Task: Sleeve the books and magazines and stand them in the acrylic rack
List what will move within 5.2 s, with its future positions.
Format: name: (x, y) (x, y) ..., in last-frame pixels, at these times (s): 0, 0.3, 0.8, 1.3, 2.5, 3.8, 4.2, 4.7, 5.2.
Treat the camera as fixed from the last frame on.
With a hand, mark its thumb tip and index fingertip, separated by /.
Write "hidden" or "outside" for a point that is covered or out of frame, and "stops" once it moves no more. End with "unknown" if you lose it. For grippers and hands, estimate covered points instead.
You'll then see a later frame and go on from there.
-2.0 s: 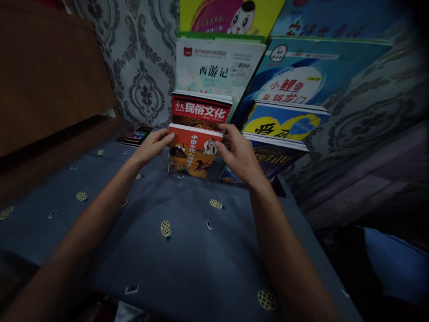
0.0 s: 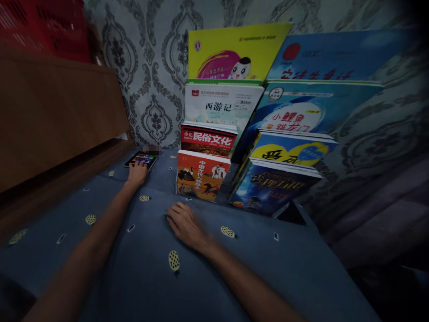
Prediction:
animal magazine with lion cover: (141, 161) (142, 161) (141, 164) (140, 183) (140, 216) (188, 268) (191, 266) stops
left hand: (150, 169)/(148, 167) (147, 169)/(148, 168) (146, 172)/(148, 172) (150, 190)/(150, 187) (147, 211)/(150, 196) (207, 312)/(210, 289) (205, 313)/(217, 296) (203, 310)/(225, 295) (203, 311)/(223, 294)
right hand: (167, 218)/(165, 220) (168, 217)/(165, 219) (168, 217)/(165, 220) (167, 217)/(165, 219) (175, 229)/(169, 226) (228, 261)/(213, 250) (233, 275)/(218, 267) (242, 287)/(228, 286) (242, 295)/(227, 292)

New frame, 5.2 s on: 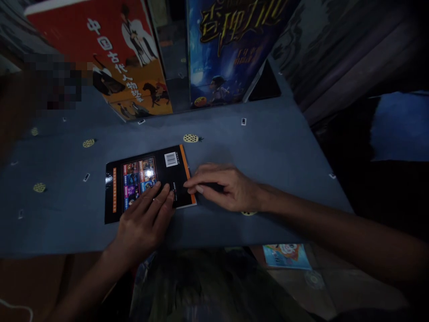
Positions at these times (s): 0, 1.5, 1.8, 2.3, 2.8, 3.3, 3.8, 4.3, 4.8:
animal magazine with lion cover: (149, 182) (133, 172) (133, 170) (128, 174) (126, 174) (127, 176) (127, 179) stops
left hand: (169, 209)/(181, 192) (150, 228)/(137, 189) (146, 220)/(139, 191) (138, 209)/(138, 197) (133, 207)/(138, 197) (129, 210)/(138, 198) (123, 209)/(142, 195) (125, 210)/(137, 205) (120, 208)/(135, 206)
right hand: (196, 186)/(181, 191) (176, 142)/(169, 146) (172, 138)/(163, 141) (156, 189)/(134, 193) (152, 196)/(127, 201) (151, 205)/(128, 207) (154, 200)/(129, 201) (149, 202)/(134, 204) (147, 202)/(135, 205)

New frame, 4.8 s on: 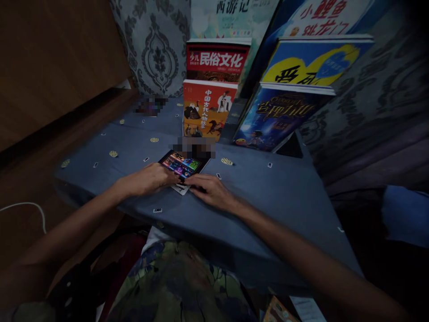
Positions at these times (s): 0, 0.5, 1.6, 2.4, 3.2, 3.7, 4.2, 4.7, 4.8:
animal magazine with lion cover: (183, 165) (182, 165) (195, 159) (191, 170) (185, 169) stops
left hand: (171, 183)/(179, 187) (172, 187)/(181, 186) (189, 146)/(185, 146) (168, 160)/(180, 162) (171, 147)/(175, 141) (172, 152)/(176, 139) (177, 151)/(185, 146) (193, 153)/(207, 150) (195, 153)/(209, 149)
right hand: (190, 188)/(181, 185) (189, 192)/(181, 191) (191, 196)/(180, 190) (179, 232)/(173, 226) (193, 177)/(189, 167) (191, 157)/(192, 148) (213, 145)/(207, 140) (218, 138)/(209, 137) (219, 137)/(210, 137)

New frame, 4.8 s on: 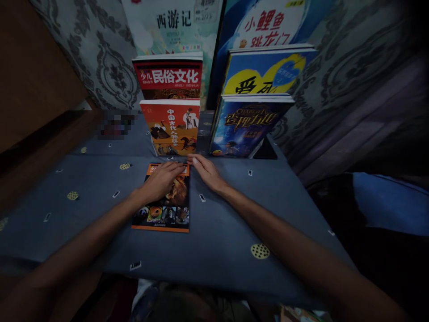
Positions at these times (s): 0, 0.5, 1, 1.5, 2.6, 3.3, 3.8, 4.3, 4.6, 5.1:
animal magazine with lion cover: (164, 195) (164, 194) (165, 194) (164, 194) (168, 194) (154, 186) (152, 186) (154, 184) (154, 186) (154, 189)
left hand: (171, 176)/(186, 169) (175, 175)/(191, 170) (175, 198)/(191, 199) (179, 235)/(188, 223) (176, 231)/(186, 224) (183, 195)/(179, 187) (181, 191)/(177, 188) (182, 189)/(178, 189) (183, 190)/(177, 189) (179, 184)/(180, 172)
right hand: (191, 158)/(184, 156) (196, 155)/(188, 153) (187, 164)/(182, 162) (183, 179)/(177, 177) (192, 216)/(182, 218) (140, 273)/(133, 247) (203, 181)/(192, 179) (205, 175)/(193, 170) (196, 185)/(186, 182) (195, 192)/(186, 187)

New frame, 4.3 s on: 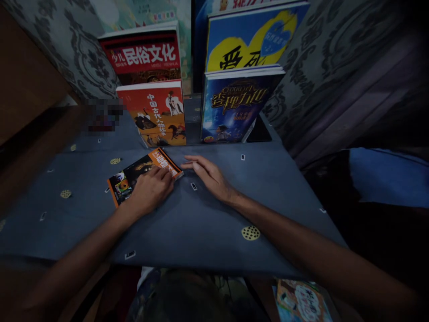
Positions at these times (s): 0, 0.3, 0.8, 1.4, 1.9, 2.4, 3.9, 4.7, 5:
animal magazine with lion cover: (144, 176) (143, 179) (144, 181) (145, 182) (143, 183) (136, 190) (151, 166) outside outside
left hand: (173, 179)/(170, 179) (174, 180)/(169, 180) (170, 174)/(171, 162) (161, 165)/(160, 154) (157, 164)/(151, 155) unknown
right hand: (192, 163)/(181, 159) (185, 174)/(175, 171) (185, 181)/(176, 177) (178, 191)/(170, 186) (147, 223)/(140, 216) (154, 206)/(154, 211) (173, 156)/(182, 167) outside outside/(168, 14)

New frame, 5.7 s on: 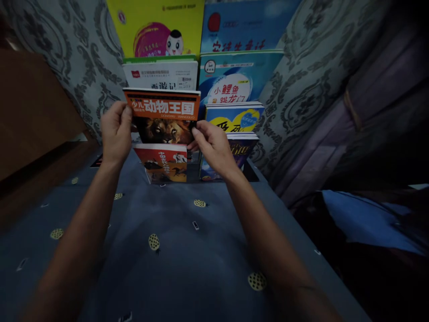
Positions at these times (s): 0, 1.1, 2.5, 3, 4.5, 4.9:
animal magazine with lion cover: (163, 123) (164, 138) (164, 140) (163, 141) hidden (134, 138)
left hand: (134, 101)/(137, 114) (146, 142)/(146, 146) (144, 153)/(147, 150) (137, 148)/(144, 151) unknown
right hand: (187, 126)/(186, 135) (186, 155)/(182, 157) (182, 160)/(179, 154) (181, 161)/(178, 155) (178, 145)/(182, 145) (175, 145)/(155, 142)

